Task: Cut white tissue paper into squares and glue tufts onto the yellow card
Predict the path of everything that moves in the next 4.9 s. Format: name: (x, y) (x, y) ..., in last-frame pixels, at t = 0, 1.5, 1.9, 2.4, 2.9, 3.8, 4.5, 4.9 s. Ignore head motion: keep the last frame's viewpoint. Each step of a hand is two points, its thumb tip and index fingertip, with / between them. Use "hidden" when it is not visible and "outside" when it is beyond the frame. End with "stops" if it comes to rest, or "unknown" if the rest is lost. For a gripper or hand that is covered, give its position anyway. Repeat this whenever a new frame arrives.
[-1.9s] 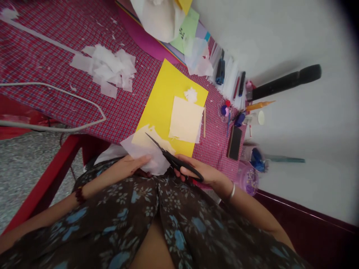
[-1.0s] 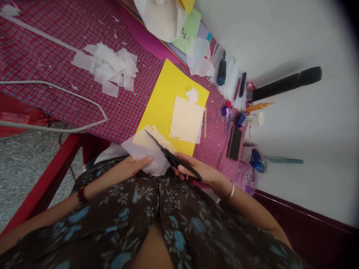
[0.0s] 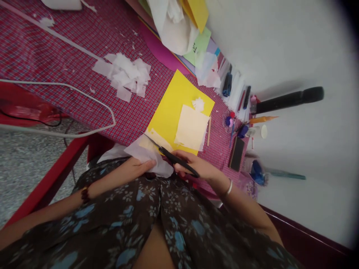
black-handled scissors: (168, 155) (181, 143) (181, 147) (180, 148) (180, 150) (180, 154) (184, 156) (185, 148)
ragged white tissue sheet: (148, 152) (129, 106) (128, 100) (146, 116) (150, 121) (153, 132) (157, 124) (162, 115)
left hand: (158, 165)/(159, 165) (138, 112)/(138, 114) (145, 111)/(143, 100) (163, 132)/(162, 122) (151, 115)/(154, 121) (165, 144)/(168, 138) (158, 125)/(159, 127) (165, 122)/(160, 125)
right hand: (171, 168)/(166, 163) (188, 161)/(176, 148) (192, 169)/(179, 156) (190, 171)/(178, 157) (187, 170)/(180, 160) (192, 176)/(179, 164) (180, 171)/(177, 156) (191, 170)/(179, 152)

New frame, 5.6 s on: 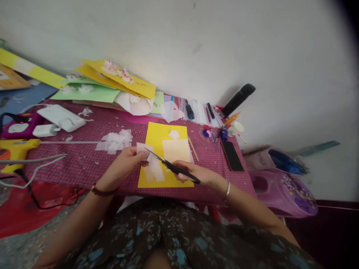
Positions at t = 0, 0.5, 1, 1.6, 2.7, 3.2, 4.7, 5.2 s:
black-handled scissors: (171, 165) (170, 166) (167, 163) (168, 163) (151, 155) (133, 158) (140, 152) (138, 150)
ragged white tissue sheet: (143, 152) (146, 153) (148, 152) (150, 151) (120, 131) (103, 147) (113, 143) (100, 144)
left hand: (152, 153)/(150, 156) (149, 157)/(147, 160) (150, 158)/(146, 162) (152, 156)/(148, 159) (124, 132)/(122, 128) (105, 153)/(112, 137) (117, 142)/(119, 134) (103, 140)/(99, 142)
right hand: (176, 179)/(169, 172) (176, 180)/(168, 171) (170, 177)/(165, 167) (171, 175)/(167, 169) (156, 168)/(150, 164) (135, 163)/(138, 168) (137, 160)/(141, 159) (139, 154)/(142, 160)

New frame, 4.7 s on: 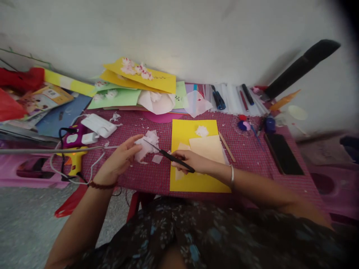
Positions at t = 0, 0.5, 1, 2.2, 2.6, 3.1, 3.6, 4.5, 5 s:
black-handled scissors: (168, 156) (167, 156) (161, 158) (158, 157) (155, 154) (170, 149) (205, 146) (184, 173) (161, 171)
ragged white tissue sheet: (142, 148) (131, 150) (136, 150) (131, 149) (132, 149) hidden hidden hidden hidden
wide white tissue strip: (183, 148) (183, 148) (183, 148) (183, 148) (182, 149) (182, 151) (181, 153) (149, 152) (130, 167)
left hand: (145, 147)/(145, 137) (133, 147)/(130, 148) (140, 151)/(137, 154) (135, 146)/(132, 150) (138, 145)/(136, 149) (132, 144)/(131, 137) (168, 157)/(171, 154) (147, 163)/(144, 159) (127, 176)/(125, 169)
right hand: (167, 165)/(170, 163) (170, 163)/(172, 165) (158, 170)/(160, 162) (159, 167)/(162, 164) (152, 165)/(158, 160) (180, 151)/(171, 157) (218, 151)/(194, 154) (206, 188)/(186, 185) (169, 183)/(163, 179)

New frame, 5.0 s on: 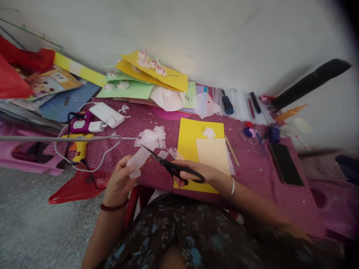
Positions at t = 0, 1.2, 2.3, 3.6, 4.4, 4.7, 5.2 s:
black-handled scissors: (169, 166) (162, 156) (164, 155) (186, 146) (218, 148) (209, 154) (182, 163)
wide white tissue strip: (139, 158) (138, 145) (135, 141) hidden hidden hidden hidden
narrow white tissue strip: (187, 173) (187, 173) (187, 173) (187, 173) (199, 171) (202, 153) (148, 152)
left hand: (137, 167)/(134, 160) (143, 144)/(141, 145) (140, 141)/(137, 144) (154, 133)/(143, 117) (185, 165)/(184, 166) (185, 152)/(178, 149) (154, 146)/(150, 147)
right hand: (180, 177)/(170, 174) (166, 163)/(164, 164) (170, 163)/(171, 166) (202, 148)/(182, 156) (236, 157)/(206, 156) (222, 168)/(201, 156) (182, 177)/(174, 161)

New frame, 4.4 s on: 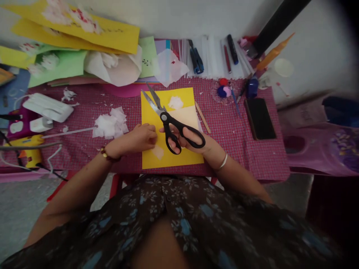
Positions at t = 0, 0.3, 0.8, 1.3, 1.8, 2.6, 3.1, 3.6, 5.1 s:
black-handled scissors: (168, 121) (162, 129) (136, 146) (121, 137) (125, 136) (119, 136) (126, 142) (119, 138) (177, 142)
narrow white tissue strip: (158, 150) (127, 134) (48, 150) (35, 142) (24, 145) (32, 135) (33, 140) (52, 131) hidden
left hand: (153, 145)/(152, 146) (134, 134)/(128, 132) (94, 135)/(94, 138) (87, 128)/(99, 134) (82, 137)/(81, 138) (92, 129)/(97, 136) (85, 134)/(86, 131) (94, 129)/(95, 120) (123, 126)/(120, 124)
right hand: (183, 128)/(161, 132) (172, 143)/(159, 133) (132, 162)/(134, 145) (117, 148)/(126, 139) (126, 145)/(136, 142) (117, 144)/(133, 143) (125, 152)/(134, 146) (116, 145)/(133, 144) (196, 150)/(168, 155)

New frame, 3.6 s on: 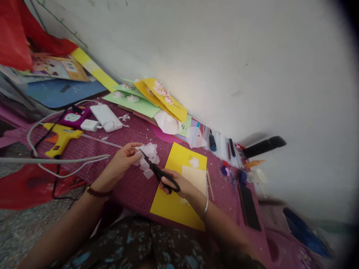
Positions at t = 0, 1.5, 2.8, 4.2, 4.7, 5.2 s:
black-handled scissors: (157, 171) (203, 199) (195, 201) (221, 215) (217, 217) (222, 213)
square white tissue sheet: (195, 180) (195, 180) (195, 180) (191, 182) (191, 168) (180, 183)
left hand: (145, 155)/(142, 146) (167, 164)/(164, 161) (149, 178)/(155, 175) (186, 171)/(184, 170) (188, 179)/(192, 183) (200, 156)/(194, 158)
right hand: (161, 179)/(158, 180) (220, 214)/(190, 207) (201, 214)/(184, 202) (227, 232)/(209, 215) (224, 235)/(206, 212) (233, 229)/(211, 213)

